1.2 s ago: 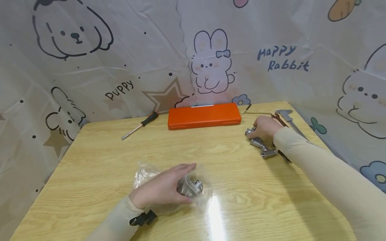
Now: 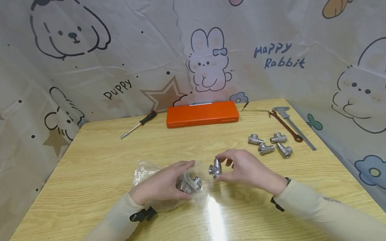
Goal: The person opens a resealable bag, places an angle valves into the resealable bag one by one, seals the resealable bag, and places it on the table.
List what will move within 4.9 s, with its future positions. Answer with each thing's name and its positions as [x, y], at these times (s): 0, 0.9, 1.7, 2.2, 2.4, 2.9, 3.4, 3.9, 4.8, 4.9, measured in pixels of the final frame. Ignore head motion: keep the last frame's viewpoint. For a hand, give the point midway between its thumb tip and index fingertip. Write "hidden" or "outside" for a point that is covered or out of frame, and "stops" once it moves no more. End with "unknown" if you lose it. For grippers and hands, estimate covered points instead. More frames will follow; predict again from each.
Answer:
silver angle valve: [278, 139] [278, 139] [278, 138] [278, 137] [278, 137] [277, 133] [244, 145] [200, 179] hidden hidden
right hand: [216, 167] [186, 185] [263, 135] [278, 142] [275, 142] [274, 139] [244, 147] [200, 180] [197, 176] [209, 167]

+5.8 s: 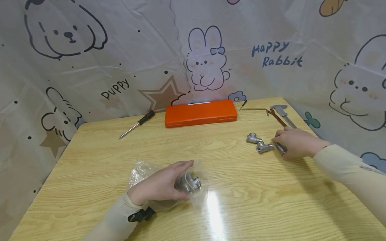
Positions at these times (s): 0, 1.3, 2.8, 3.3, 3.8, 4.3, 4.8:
silver angle valve: [281, 147] [212, 175] hidden hidden hidden hidden hidden
silver angle valve: [265, 147] [265, 147] hidden [264, 145] [265, 148] [222, 178] [198, 185]
left hand: [192, 177] [192, 177] [193, 181] [195, 187] [194, 185] stops
right hand: [275, 148] [209, 175] [237, 145] [264, 151] [263, 150] [224, 177] [192, 186]

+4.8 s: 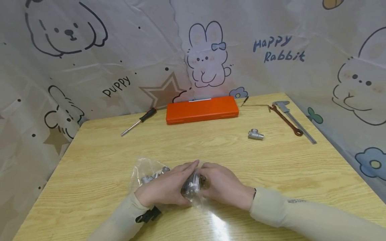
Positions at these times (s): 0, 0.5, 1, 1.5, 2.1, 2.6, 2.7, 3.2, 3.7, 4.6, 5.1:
silver angle valve: [255, 135] [255, 135] [255, 135] [254, 135] [252, 135] [253, 134] [253, 134] [254, 133] [245, 142] [226, 161] [199, 182]
right hand: [194, 182] [182, 180] [226, 152] [260, 140] [251, 137] [249, 135] [251, 134] [251, 134] [251, 136] [225, 162] [192, 183]

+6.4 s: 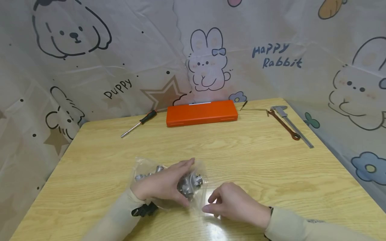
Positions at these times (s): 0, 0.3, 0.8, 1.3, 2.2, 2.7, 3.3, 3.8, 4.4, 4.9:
clear resealable plastic bag: [170, 184] [176, 188] [178, 187] [182, 176] [213, 147] [208, 144] [206, 150] [207, 150] [208, 150] [208, 155]
left hand: [193, 177] [198, 160] [199, 161] [184, 140] [182, 127] [179, 125] [173, 125] [175, 128] [177, 128] [184, 135]
right hand: [204, 205] [201, 206] [201, 203] [216, 173] [236, 119] [228, 120] [232, 122] [234, 124] [234, 124] [225, 128]

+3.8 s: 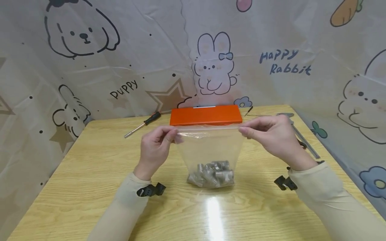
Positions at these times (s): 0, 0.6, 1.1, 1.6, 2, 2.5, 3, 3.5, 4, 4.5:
clear resealable plastic bag: [210, 155] [211, 155] [211, 160] [212, 164] [211, 164] stops
left hand: [179, 132] [180, 132] [187, 139] [188, 141] [189, 141] [187, 140] [188, 139] [187, 139] stops
right hand: [239, 130] [238, 131] [229, 134] [195, 140] [197, 140] [206, 139] [208, 138] [216, 138] [224, 137] [233, 136]

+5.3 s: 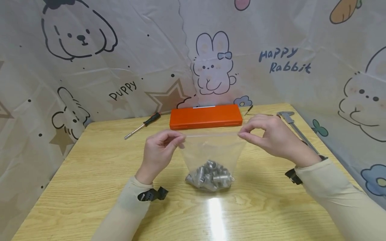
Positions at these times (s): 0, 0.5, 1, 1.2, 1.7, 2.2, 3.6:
clear resealable plastic bag: [210, 162] [210, 162] [210, 161] [209, 159] [210, 172] [216, 184] [208, 158]
left hand: [185, 138] [184, 138] [184, 138] [181, 137] [175, 151] [184, 149] [189, 147]
right hand: [239, 136] [241, 138] [241, 136] [242, 133] [251, 143] [246, 143] [226, 150]

